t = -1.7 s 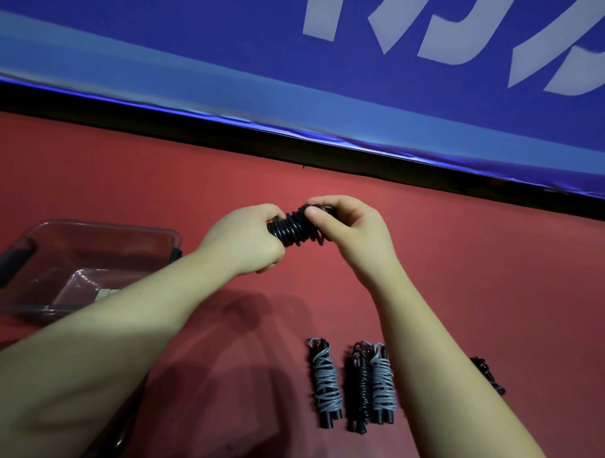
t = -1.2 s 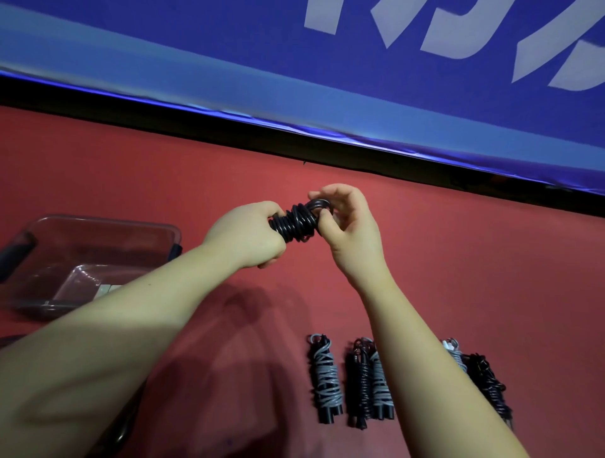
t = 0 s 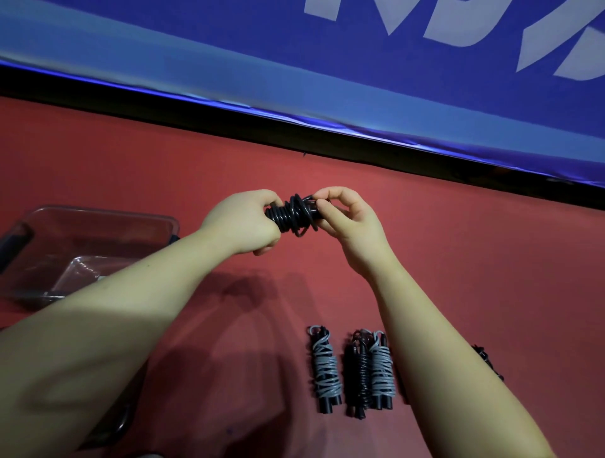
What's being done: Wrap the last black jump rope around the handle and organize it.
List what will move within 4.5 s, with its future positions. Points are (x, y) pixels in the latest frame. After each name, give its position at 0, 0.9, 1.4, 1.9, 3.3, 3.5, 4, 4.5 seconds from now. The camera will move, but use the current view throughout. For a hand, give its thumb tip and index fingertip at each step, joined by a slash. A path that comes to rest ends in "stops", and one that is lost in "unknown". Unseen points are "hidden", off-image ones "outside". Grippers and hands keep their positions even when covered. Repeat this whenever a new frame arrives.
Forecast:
black jump rope with looped end: (282, 217) (279, 223) (275, 228) (275, 212) (283, 210) (283, 209) (285, 216) (302, 213)
left hand: (261, 244)/(282, 221) (258, 234)/(280, 217) (282, 248)/(271, 220) (285, 230)/(278, 200) (289, 220)/(285, 195) (290, 215)/(286, 195) (278, 222)/(293, 203) (293, 214)/(311, 199)
right hand: (315, 206)/(313, 201) (317, 215)/(330, 190) (309, 220)/(318, 210) (313, 206)/(319, 197) (318, 202)/(315, 202) (317, 204)/(314, 195) (318, 216)/(328, 199) (336, 215)/(344, 204)

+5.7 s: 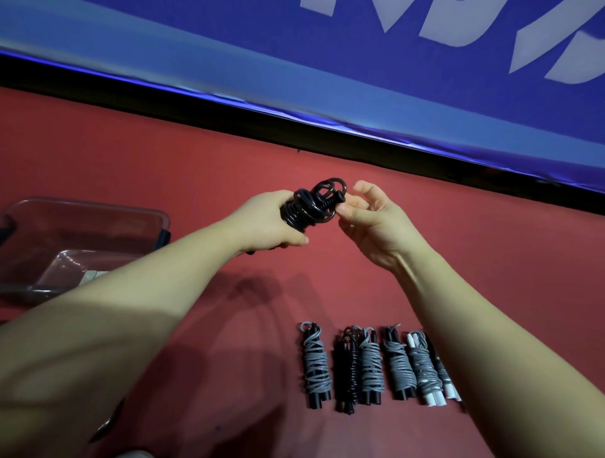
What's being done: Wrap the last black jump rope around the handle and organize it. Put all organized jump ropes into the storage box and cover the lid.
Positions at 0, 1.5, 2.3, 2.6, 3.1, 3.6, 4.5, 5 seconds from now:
black jump rope with looped end: (297, 213) (290, 237) (281, 332) (278, 348) (286, 345) (247, 265) (89, 244) (86, 248)
left hand: (308, 240)/(308, 218) (286, 259)/(288, 248) (289, 345)/(283, 329) (285, 354)/(281, 348) (295, 349)/(289, 340) (251, 269)/(253, 263) (75, 253)/(94, 235) (57, 250)/(81, 234)
right hand: (334, 213)/(353, 188) (331, 207)/(329, 207) (296, 294)/(296, 295) (307, 318)/(306, 310) (296, 313)/(303, 306) (260, 232)/(260, 228) (92, 247)/(97, 229) (90, 251)/(97, 235)

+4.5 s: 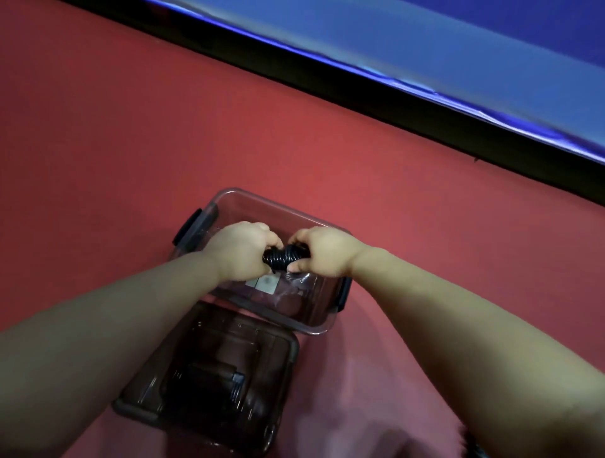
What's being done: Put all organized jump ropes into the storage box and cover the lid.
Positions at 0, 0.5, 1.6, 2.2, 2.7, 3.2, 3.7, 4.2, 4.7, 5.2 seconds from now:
black jump rope with looped end: (281, 257) (264, 248) (265, 269) stops
gray jump rope with black handles: outside outside outside outside outside (494, 430) (486, 324) (307, 241) (272, 246) (270, 246)
left hand: (270, 266)/(285, 247) (242, 245)/(260, 230) (276, 259)/(284, 214) (483, 383)/(474, 311) outside outside/(463, 415) (460, 345)/(466, 297) (289, 257)/(309, 213) (251, 245)/(266, 228) (246, 247)/(258, 232)
right hand: (288, 267)/(289, 241) (270, 254)/(275, 235) (311, 260)/(332, 205) (494, 387)/(504, 325) (503, 455)/(467, 422) (515, 433)/(501, 395) (507, 339)/(509, 294) (331, 253)/(331, 222) (291, 255)/(291, 238) (291, 259)/(292, 241)

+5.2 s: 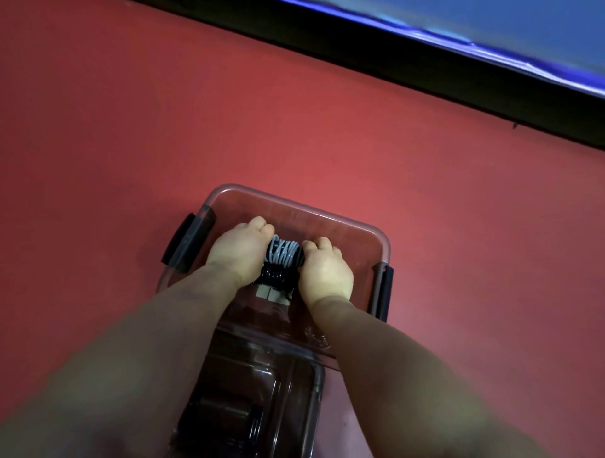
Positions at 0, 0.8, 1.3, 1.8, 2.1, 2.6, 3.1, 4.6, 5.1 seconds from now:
slim black jump rope: outside outside outside outside outside outside (597, 446) (261, 307) (266, 313)
left hand: (253, 255)/(267, 236) (292, 284)/(291, 219) (463, 306)/(468, 230) outside/(603, 429) outside outside (566, 443)/(583, 408) (238, 288)/(253, 278) (254, 296)/(259, 277)
right hand: (309, 268)/(308, 244) (313, 275)/(331, 213) (527, 320)/(564, 244) outside outside outside outside/(594, 407) (283, 302)/(278, 284) (287, 292)/(282, 263)

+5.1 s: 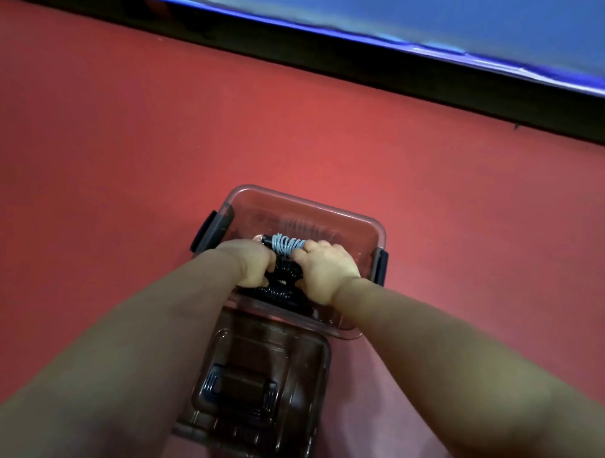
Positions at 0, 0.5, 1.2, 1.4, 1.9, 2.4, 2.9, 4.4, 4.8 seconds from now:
gray jump rope with black handles: outside outside outside outside outside outside (576, 305) (282, 249) (289, 247)
left hand: (267, 280)/(272, 266) (353, 263)/(352, 188) outside outside/(604, 457) outside outside/(604, 408) (562, 322)/(589, 267) (265, 254)/(275, 220) (304, 263)/(300, 197)
right hand: (296, 276)/(291, 252) (390, 279)/(396, 206) outside outside outside outside outside (298, 251)/(292, 220) (340, 259)/(356, 196)

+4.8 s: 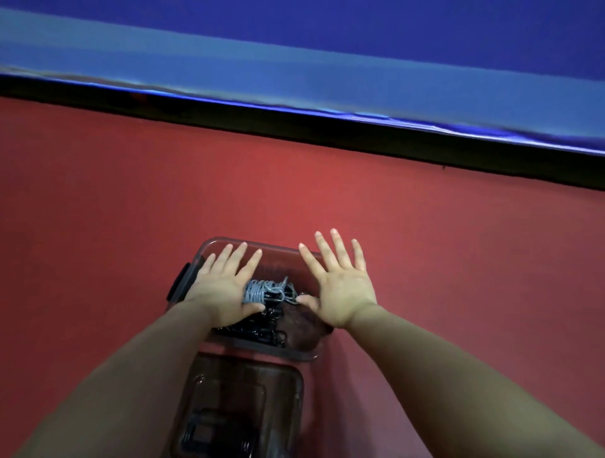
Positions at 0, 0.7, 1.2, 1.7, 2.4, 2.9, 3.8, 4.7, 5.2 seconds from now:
thick gray jump rope with black handles: outside outside outside outside outside (496, 310) (256, 295) (246, 315) hidden
left hand: (267, 299)/(260, 243) (573, 392)/(575, 336) outside outside outside (436, 330)/(442, 283) (244, 306)/(256, 275) (236, 303)/(250, 262) (368, 306)/(382, 251)
right hand: (295, 291)/(302, 237) (592, 346)/outside outside outside outside (499, 342)/(488, 293) (275, 306)/(270, 278) (276, 300)/(268, 257) (404, 295)/(402, 244)

